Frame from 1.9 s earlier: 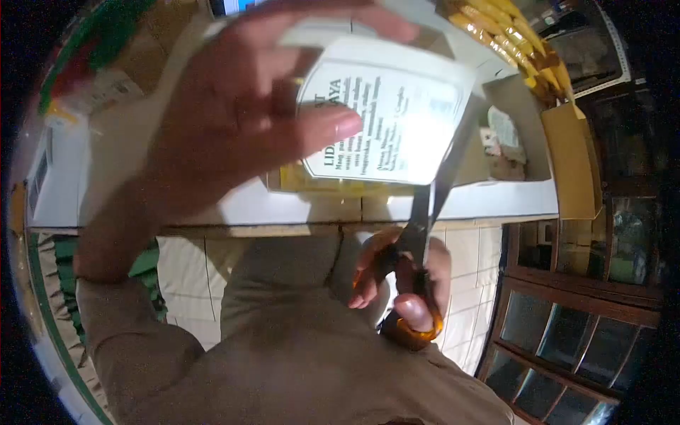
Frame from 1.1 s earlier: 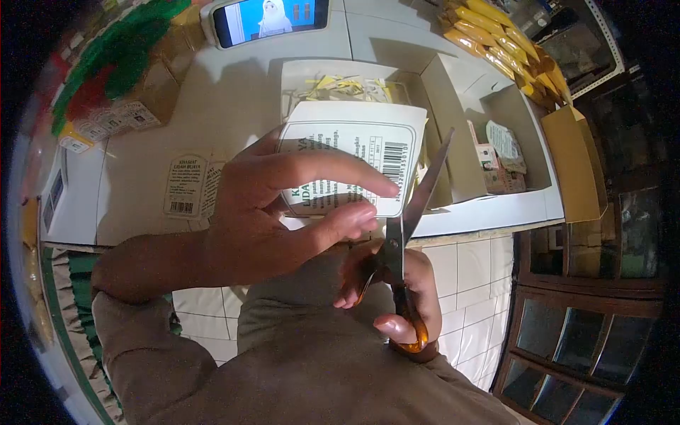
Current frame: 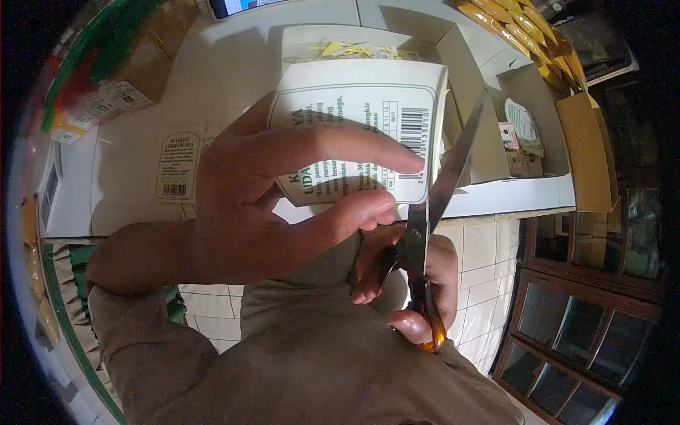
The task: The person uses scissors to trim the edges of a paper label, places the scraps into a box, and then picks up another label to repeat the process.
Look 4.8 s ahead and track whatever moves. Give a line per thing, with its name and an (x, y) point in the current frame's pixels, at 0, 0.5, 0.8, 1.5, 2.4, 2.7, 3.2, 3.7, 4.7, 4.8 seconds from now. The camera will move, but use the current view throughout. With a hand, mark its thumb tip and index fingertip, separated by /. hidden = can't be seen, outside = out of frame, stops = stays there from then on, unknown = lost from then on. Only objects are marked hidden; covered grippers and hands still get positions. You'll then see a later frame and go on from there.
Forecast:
orange-handled scissors: (416, 234) (416, 235) (416, 235) (420, 242) (419, 243) (420, 242) (418, 241) (419, 241) (429, 255) (428, 256)
white printed paper label: (356, 135) (357, 131) (357, 131) (362, 145) (354, 151) (354, 149) (353, 147) (353, 148) (365, 171) (364, 171)
left hand: (362, 204)/(394, 166) (359, 204)/(388, 163) (360, 203)/(392, 165) (364, 220)/(393, 181) (360, 222)/(392, 187) (354, 223)/(385, 186) (356, 219)/(388, 184) (361, 220)/(391, 186) (369, 240)/(397, 212) (367, 240)/(396, 212)
right hand: (374, 322)/(369, 257) (374, 326)/(371, 265) (369, 323)/(370, 265) (389, 334)/(374, 272) (365, 335)/(364, 273) (366, 330)/(366, 274) (373, 327)/(375, 275) (370, 322)/(376, 277) (387, 329)/(373, 274) (385, 329)/(372, 274)

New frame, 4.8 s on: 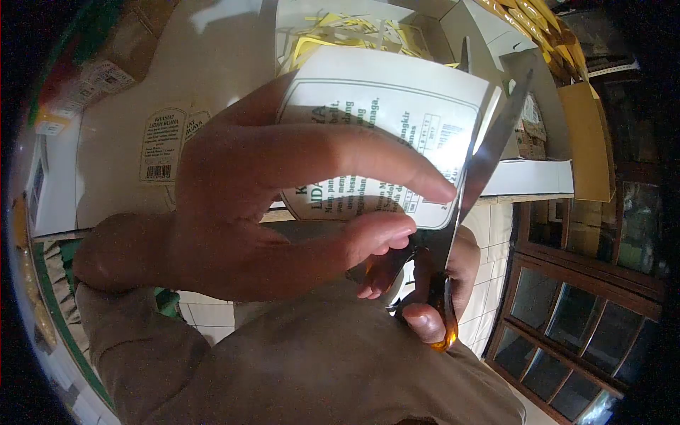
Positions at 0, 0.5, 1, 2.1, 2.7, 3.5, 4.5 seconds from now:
orange-handled scissors: (444, 238) (442, 234) (442, 230) (441, 231) (456, 223) (458, 227) (440, 225)
white printed paper label: (382, 140) (379, 136) (379, 133) (374, 132) (390, 164) (384, 160) (354, 140)
left hand: (384, 220)/(421, 187) (381, 213)/(419, 185) (379, 212)/(415, 179) (374, 208)/(415, 173) (376, 241)/(411, 222) (371, 237)/(401, 219) (357, 247)/(354, 207)
right hand: (400, 320)/(381, 258) (401, 293)/(386, 250) (399, 282)/(384, 243) (396, 272)/(389, 247) (408, 312)/(398, 255) (415, 315)/(404, 261) (411, 304)/(403, 264)

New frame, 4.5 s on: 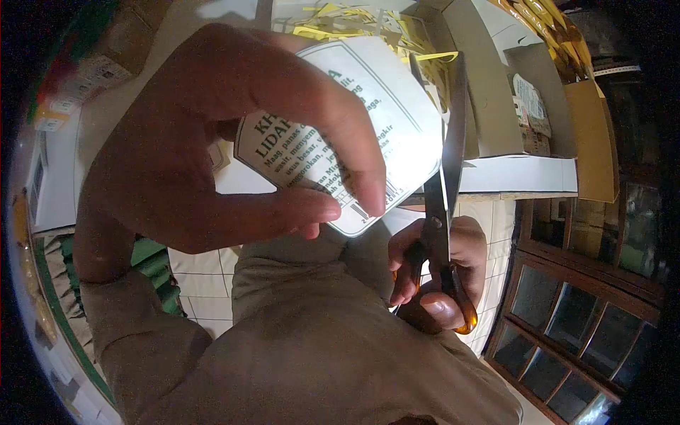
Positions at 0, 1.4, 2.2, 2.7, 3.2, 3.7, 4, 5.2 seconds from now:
orange-handled scissors: (438, 222) (407, 216) (412, 217) (413, 218) (417, 228) (421, 229) (421, 228) (426, 234)
white printed paper label: (342, 133) (345, 81) (340, 84) (340, 86) (357, 114) (355, 112) (355, 114) (365, 132)
left hand: (344, 246)/(343, 203) (356, 153)/(374, 127) (356, 157)/(373, 133) (359, 158)/(377, 135) (366, 204)/(390, 178) (365, 202)/(390, 175) (368, 198)/(389, 171) (369, 220)/(393, 198)
right hand: (406, 304)/(399, 262) (382, 309)/(360, 254) (382, 304)/(366, 251) (383, 300)/(369, 254) (376, 328)/(363, 260) (376, 325)/(368, 264) (386, 318)/(371, 259) (371, 321)/(364, 258)

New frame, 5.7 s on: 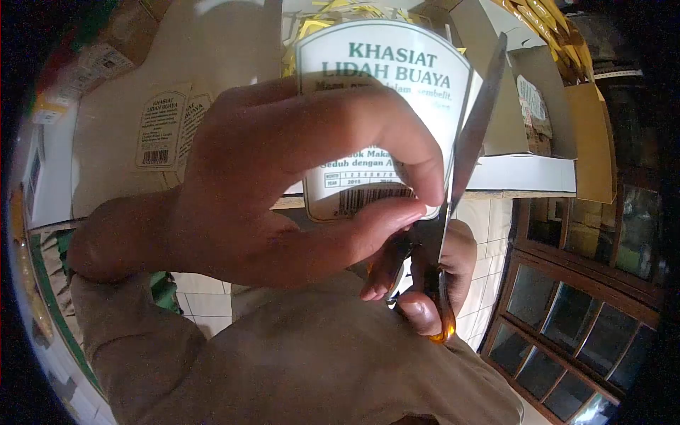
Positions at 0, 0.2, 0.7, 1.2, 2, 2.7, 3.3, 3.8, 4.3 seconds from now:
orange-handled scissors: (435, 227) (434, 227) (439, 236) (441, 237) (444, 232) (447, 221) (454, 214) (455, 186) (496, 71)
white printed paper label: (381, 120) (381, 120) (388, 141) (389, 145) (391, 150) (387, 142) (394, 155) (388, 125) (305, 4)
left hand: (381, 209)/(412, 186) (380, 208)/(413, 187) (385, 237)/(416, 217) (386, 246)/(412, 225) (380, 248)/(412, 228) (384, 235)/(415, 217) (388, 249)/(415, 227) (390, 210)/(409, 185) (361, 24)/outside
right hand: (388, 308)/(381, 257) (395, 299)/(382, 263) (376, 315)/(368, 229) (378, 312)/(372, 229) (405, 305)/(384, 237) (380, 297)/(376, 222) (400, 304)/(392, 214) (393, 269)/(382, 192) (464, 77)/(461, 96)

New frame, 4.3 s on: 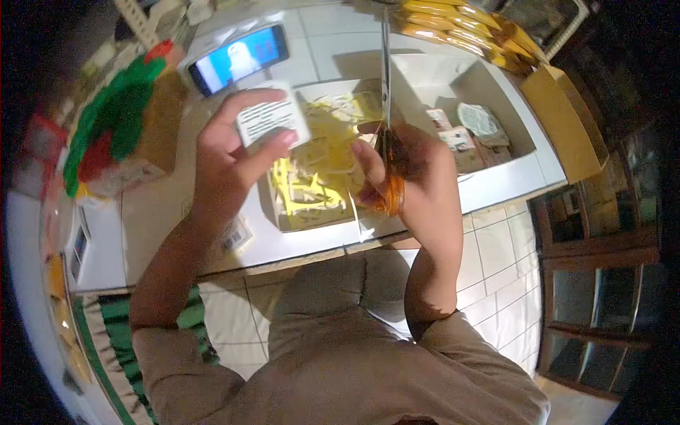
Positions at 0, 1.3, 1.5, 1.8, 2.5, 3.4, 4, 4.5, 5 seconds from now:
orange-handled scissors: (389, 133) (574, 229) (558, 251) (547, 257) (546, 248) (537, 249) (485, 263) (333, 213) (274, 211)
white printed paper label: (271, 120) (487, 111) (465, 109) stops
white printed paper label: (198, 224) (198, 224) (198, 224) (198, 224) (198, 224) (189, 217) (156, 243) (154, 236) (144, 224)
left hand: (293, 143)/(290, 109) (502, 115)/(504, 92) (490, 146)/(495, 92) (381, 203)/(419, 134) (324, 140)/(344, 103) (198, 228)/(176, 183) (157, 238)/(128, 232) (173, 222)/(139, 202) (164, 228)/(130, 217)
right hand: (359, 153)/(376, 161) (571, 220)/(564, 208) (555, 250)/(549, 239) (542, 255)/(538, 249) (536, 248)/(537, 239) (535, 254)/(531, 241) (452, 285)/(475, 242) (326, 261)/(329, 209) (291, 246)/(271, 203)

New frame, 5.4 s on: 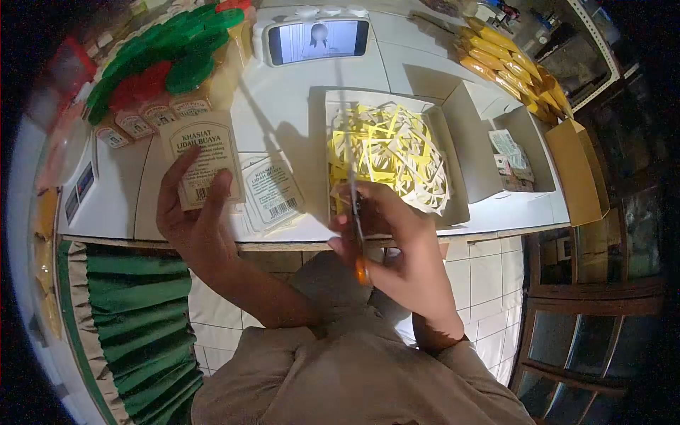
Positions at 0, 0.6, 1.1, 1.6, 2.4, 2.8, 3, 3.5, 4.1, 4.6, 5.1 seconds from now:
orange-handled scissors: (353, 191) (499, 225) (501, 198) (418, 273) (427, 256) (429, 252) stops
white printed paper label: (204, 163) (407, 214) (388, 178) (366, 158) (388, 177) (385, 176) (381, 175) stops
left hand: (230, 174)/(192, 150) (399, 242)/(360, 133) (414, 220)/(358, 148) (393, 200)/(352, 139) (421, 205)/(363, 145) (423, 211)/(360, 150) (419, 207)/(362, 151) (419, 205)/(372, 150) (423, 207)/(380, 153) (424, 205)/(368, 147) (412, 202)/(364, 145)
right hand: (345, 249)/(354, 195) (446, 257)/(478, 210) (438, 214)/(467, 184) (394, 340)/(386, 273) (387, 312)/(390, 268) (387, 306)/(389, 265) (387, 306)/(389, 266) (386, 302)/(388, 264) (387, 299)/(392, 262) (387, 300)/(395, 264) (387, 299)/(396, 270)

